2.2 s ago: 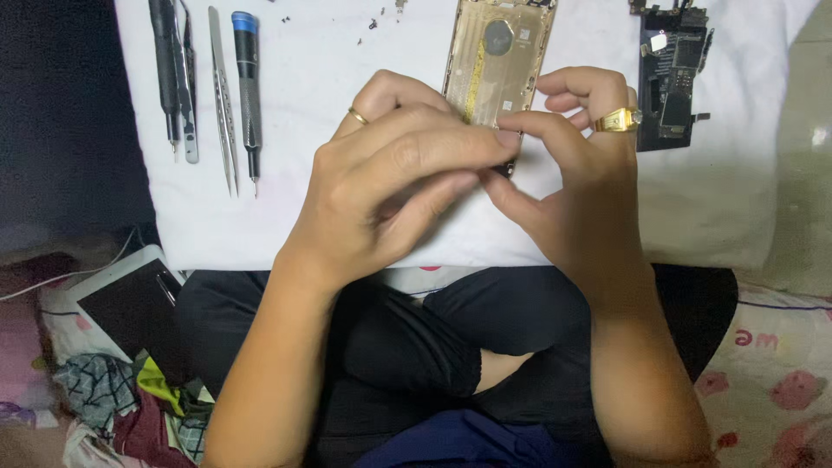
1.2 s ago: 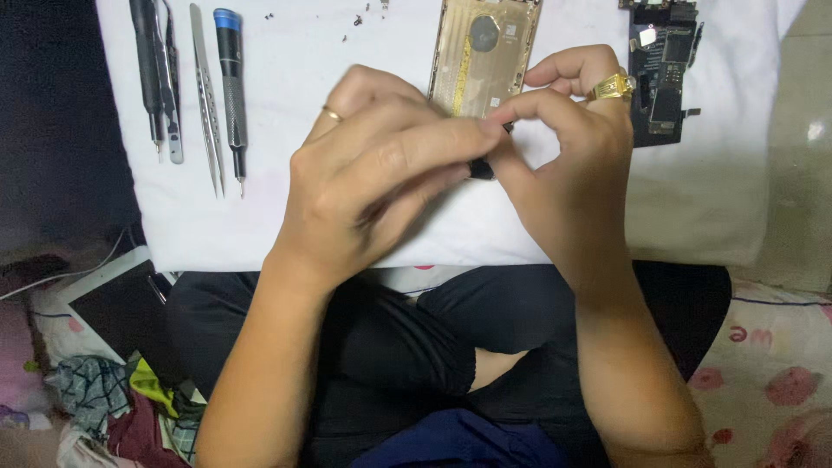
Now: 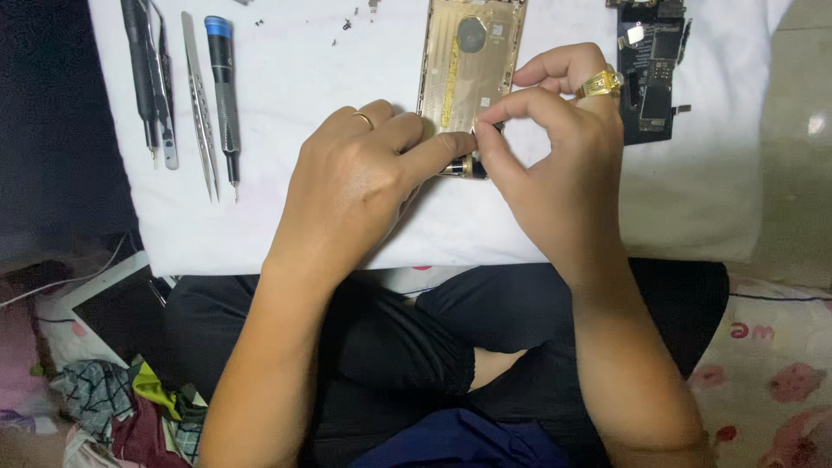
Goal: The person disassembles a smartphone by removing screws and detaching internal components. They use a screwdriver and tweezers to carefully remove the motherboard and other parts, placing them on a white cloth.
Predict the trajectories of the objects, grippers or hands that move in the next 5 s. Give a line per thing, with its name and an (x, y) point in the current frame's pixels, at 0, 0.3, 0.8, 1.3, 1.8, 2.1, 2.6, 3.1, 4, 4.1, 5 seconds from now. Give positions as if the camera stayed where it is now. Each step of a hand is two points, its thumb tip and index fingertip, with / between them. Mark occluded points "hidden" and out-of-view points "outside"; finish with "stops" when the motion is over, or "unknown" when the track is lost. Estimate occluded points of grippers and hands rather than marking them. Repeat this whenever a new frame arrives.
gold phone back housing: (468, 78) (468, 78) (467, 77) (466, 75) (462, 77) (426, 109) (431, 145) stops
gold precision screwdriver: (455, 165) (453, 162) (453, 161) (418, 144) (309, 99) (264, 92) (312, 100) (308, 101) (157, 45) (150, 42) (180, 73)
phone motherboard: (660, 68) (660, 68) (660, 68) (660, 68) (660, 68) (660, 68) (660, 68) (660, 68) (660, 68) (660, 68) (668, 47)
left hand: (434, 153)/(463, 137) (425, 150)/(465, 138) (428, 152)/(459, 136) (408, 138)/(430, 117) (285, 116)/(336, 56) (255, 112)/(295, 44) (303, 112)/(351, 65) (301, 110)/(346, 65) (165, 55)/(162, 62) (157, 65)/(155, 57) (184, 93)/(169, 76)
right hand: (485, 115)/(484, 121) (486, 116)/(487, 122) (485, 115)/(488, 115) (498, 123)/(494, 111) (415, 154)/(503, 42) (477, 176)/(489, 76) (473, 187)/(497, 148) (469, 185)/(487, 143) (465, 198)/(511, 142) (466, 183)/(536, 131) (669, 82)/(682, 96)

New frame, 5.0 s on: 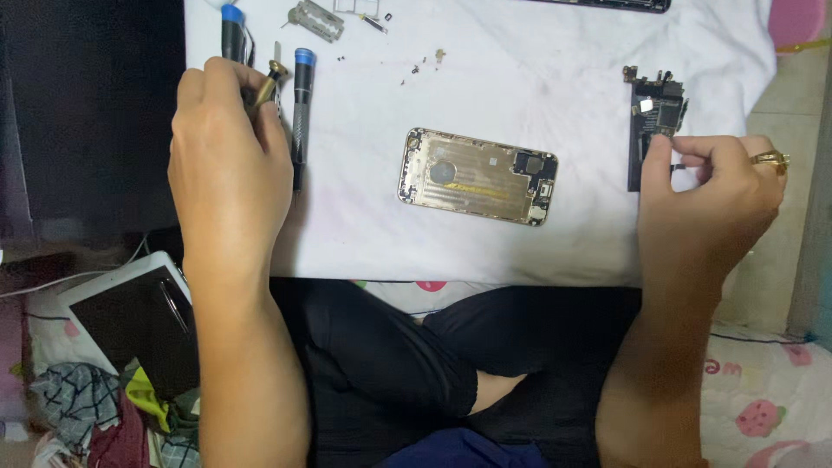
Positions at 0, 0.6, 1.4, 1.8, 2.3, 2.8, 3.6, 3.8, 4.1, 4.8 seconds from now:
gold precision screwdriver: (265, 90) (274, 93) (260, 67) (264, 55) (271, 49) (280, 51) (443, 148) (438, 156) (395, 142) (404, 150)
phone motherboard: (667, 117) (675, 118) (586, 73) (575, 73) stops
black antenna flex cable: hidden hidden (636, 71) (636, 71) (631, 82) (620, 102) (485, 170) (475, 173) (439, 140) (435, 146)
left hand: (264, 107)/(256, 91) (269, 108)/(259, 93) (254, 84)/(246, 55) (261, 80)/(253, 46) (266, 71)/(260, 33) (273, 66)/(270, 31) (479, 177)/(459, 160) (464, 172)/(425, 188) (414, 155)/(398, 174) (417, 163)/(398, 180)
right hand: (667, 144)/(678, 156) (676, 133)/(681, 146) (600, 89)/(613, 100) (641, 74)/(646, 75) (658, 75)/(649, 79) (647, 88)/(647, 82) (498, 152)/(504, 160) (487, 154)/(493, 158) (454, 237)/(478, 129) (459, 220)/(459, 152)

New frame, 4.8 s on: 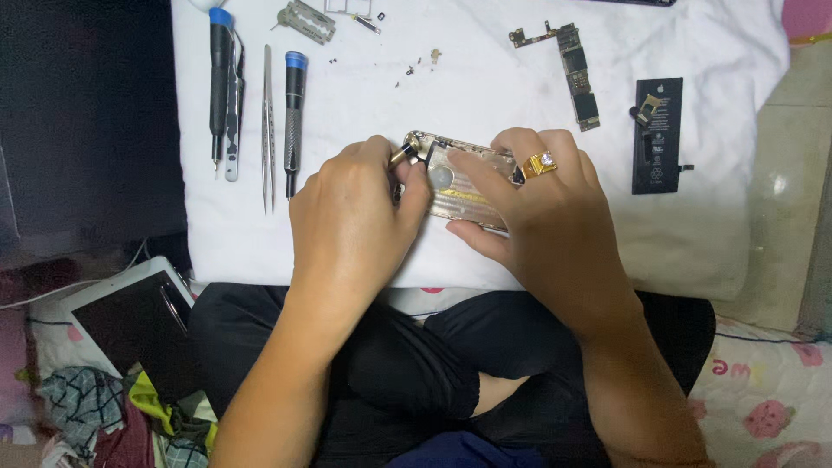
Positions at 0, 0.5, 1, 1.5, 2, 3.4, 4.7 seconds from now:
gold precision screwdriver: (400, 155) (402, 154) (400, 152) (400, 152) (402, 153) (404, 151) (410, 138)
left hand: (414, 168)/(395, 185) (411, 168)/(392, 185) (415, 163)/(396, 178) (410, 164)/(393, 182) (415, 164)/(393, 181) (410, 166)/(388, 175) (412, 148)/(410, 145)
right hand: (458, 224)/(456, 157) (460, 221)/(458, 153) (454, 225)/(460, 152) (456, 221)/(466, 152) (457, 224)/(462, 151) (461, 144)/(465, 138) (471, 148)/(475, 153)

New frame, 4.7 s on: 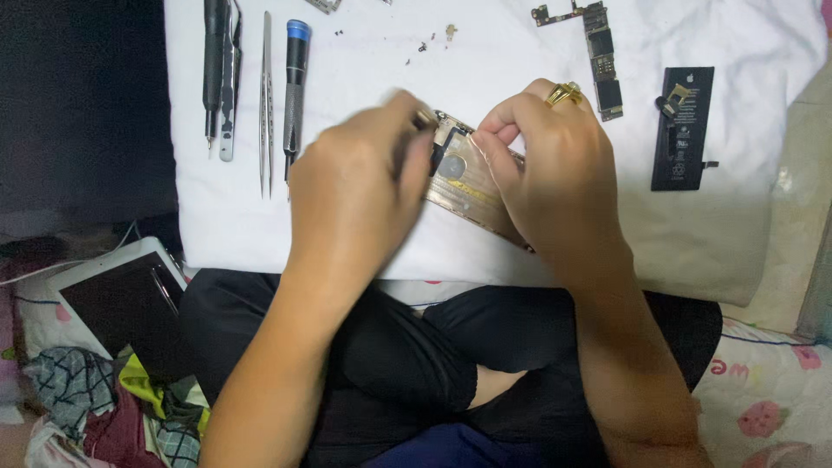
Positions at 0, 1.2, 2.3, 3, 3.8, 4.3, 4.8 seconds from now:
gold precision screwdriver: (421, 122) (446, 170) (327, 10) (321, 10) (360, 22) (352, 10) (355, 14)
left hand: (423, 133)/(422, 130) (449, 183)/(455, 149) (345, 11)/(335, 1) (337, 8)/(323, 0) (387, 28)/(373, 8) (367, 13)/outside (378, 12)/(363, 5)

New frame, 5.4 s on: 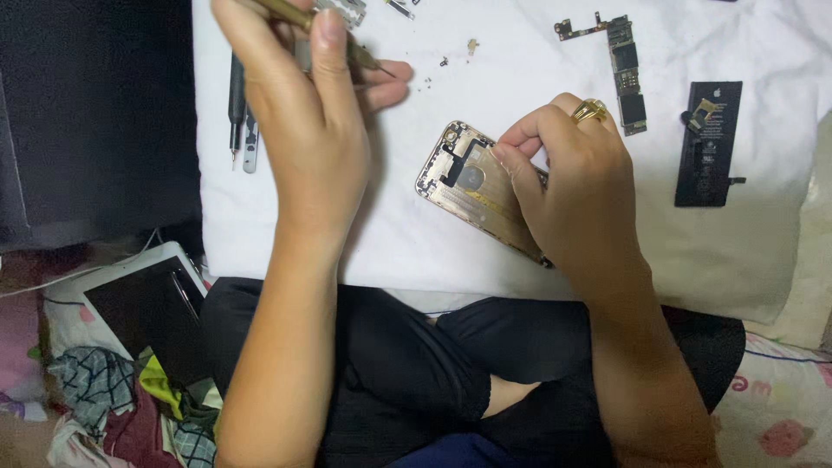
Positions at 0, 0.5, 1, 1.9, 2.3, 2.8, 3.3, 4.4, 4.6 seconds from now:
gold precision screwdriver: (312, 23) (337, 35) (336, 34) (446, 88) (452, 92) (450, 92) stops
left hand: (325, 14)/(302, 13) (352, 27)/(321, 18) (346, 25)/(323, 23) (472, 93)/(448, 76) (478, 102)/(455, 81) (476, 100)/(455, 82) (475, 100)/(452, 81) (479, 97)/(440, 86) (479, 95)/(441, 85)

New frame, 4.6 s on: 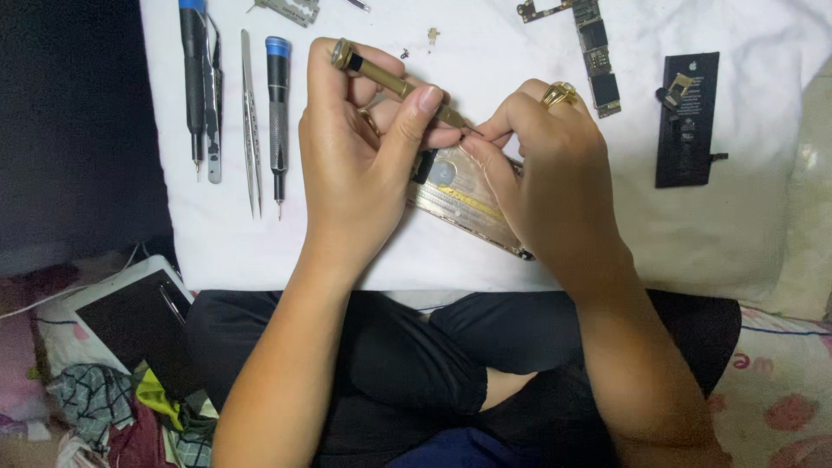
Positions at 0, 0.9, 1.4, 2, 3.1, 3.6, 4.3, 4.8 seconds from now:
gold precision screwdriver: (397, 86) (365, 124) (402, 151) (403, 151) (403, 153) (401, 150) stops
left hand: (432, 87)/(392, 79) (383, 115)/(330, 126) (397, 148)/(397, 148) (403, 145)/(399, 147) (407, 147)/(403, 152) (397, 148)/(397, 148) (407, 142)/(407, 142) (404, 138)/(406, 143)
right hand: (473, 137)/(495, 143) (484, 145)/(494, 151) (492, 148)/(502, 157) (492, 151)/(502, 155) (491, 153)/(503, 152) (492, 154)/(495, 138) (487, 154)/(477, 134) (486, 155)/(476, 124)

